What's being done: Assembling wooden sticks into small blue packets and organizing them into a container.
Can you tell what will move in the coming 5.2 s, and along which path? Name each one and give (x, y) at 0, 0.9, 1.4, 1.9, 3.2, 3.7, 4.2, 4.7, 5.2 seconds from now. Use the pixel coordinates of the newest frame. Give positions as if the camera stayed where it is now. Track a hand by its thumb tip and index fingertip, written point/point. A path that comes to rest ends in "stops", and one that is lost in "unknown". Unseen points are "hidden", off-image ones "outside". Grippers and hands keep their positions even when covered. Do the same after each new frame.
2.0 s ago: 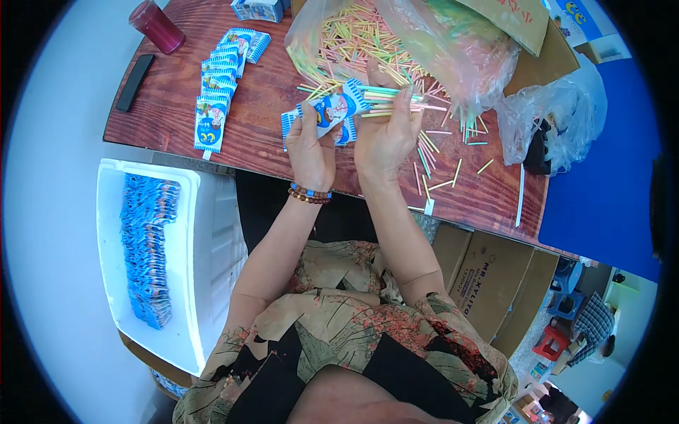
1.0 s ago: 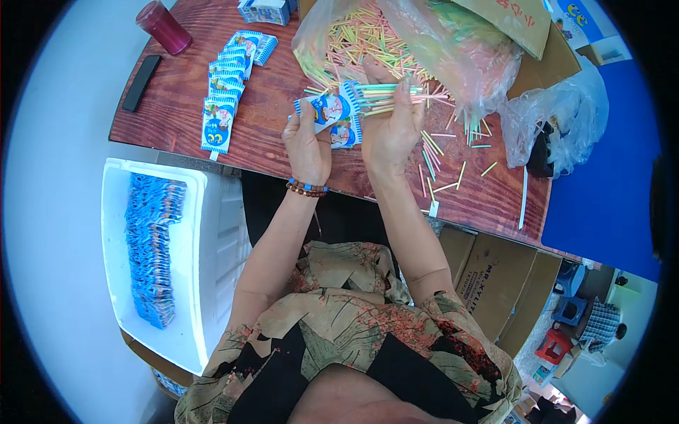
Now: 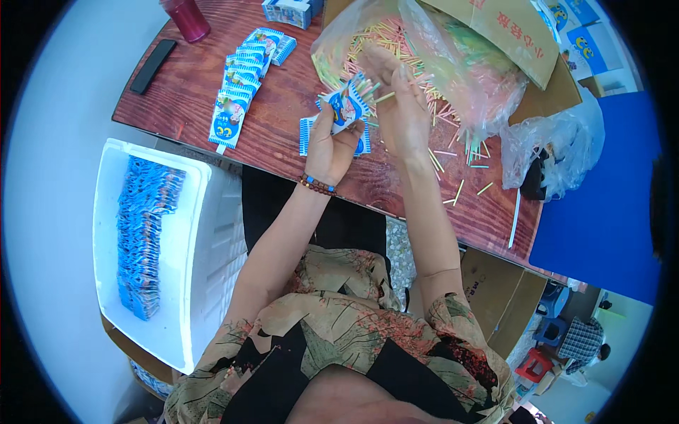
blue printed packet: (346, 105) (272, 100) (237, 108) (230, 122) (226, 128) stops
blue printed packet: (335, 138) (335, 138) (335, 138) (338, 137) (315, 130) (314, 134) (313, 131) (325, 130) (310, 135)
left hand: (324, 103)/(341, 95) (261, 104)/(262, 93) (241, 135)/(226, 119) (244, 135)/(224, 121) (300, 126)/(303, 121) (297, 130)/(302, 124) (289, 126)/(300, 125) (298, 121)/(314, 128) (282, 128)/(296, 129)
right hand: (398, 67)/(374, 52) (285, 89)/(281, 90) (271, 88)/(275, 89) (365, 130)/(371, 109) (334, 124)/(335, 125) (328, 124)/(326, 125) (328, 148)/(322, 127) (338, 149)/(325, 137) (422, 44)/(426, 32)

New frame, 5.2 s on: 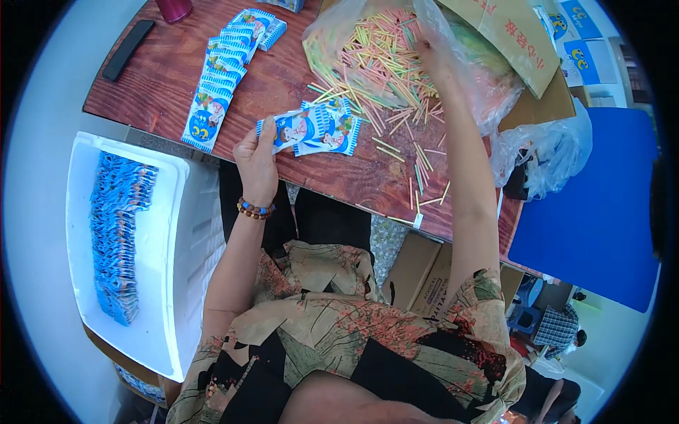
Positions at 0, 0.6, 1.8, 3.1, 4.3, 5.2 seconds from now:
blue printed packet: (294, 128) (291, 129) (286, 115) (247, 98) (213, 96) hidden
batch of filled blue packets: (226, 65) (226, 65) (226, 65) (226, 65) (229, 57) (203, 106)
left hand: (265, 122)/(280, 123) (269, 123)/(283, 120) (260, 115)/(281, 115) (227, 108)/(251, 88) (233, 98)/(185, 79) (247, 122)/(174, 101)
right hand: (416, 37)/(421, 26) (405, 35)/(410, 30) (370, 67)/(358, 59) (269, 97)/(267, 89) (250, 18)/(262, 22) (220, 66)/(214, 75)

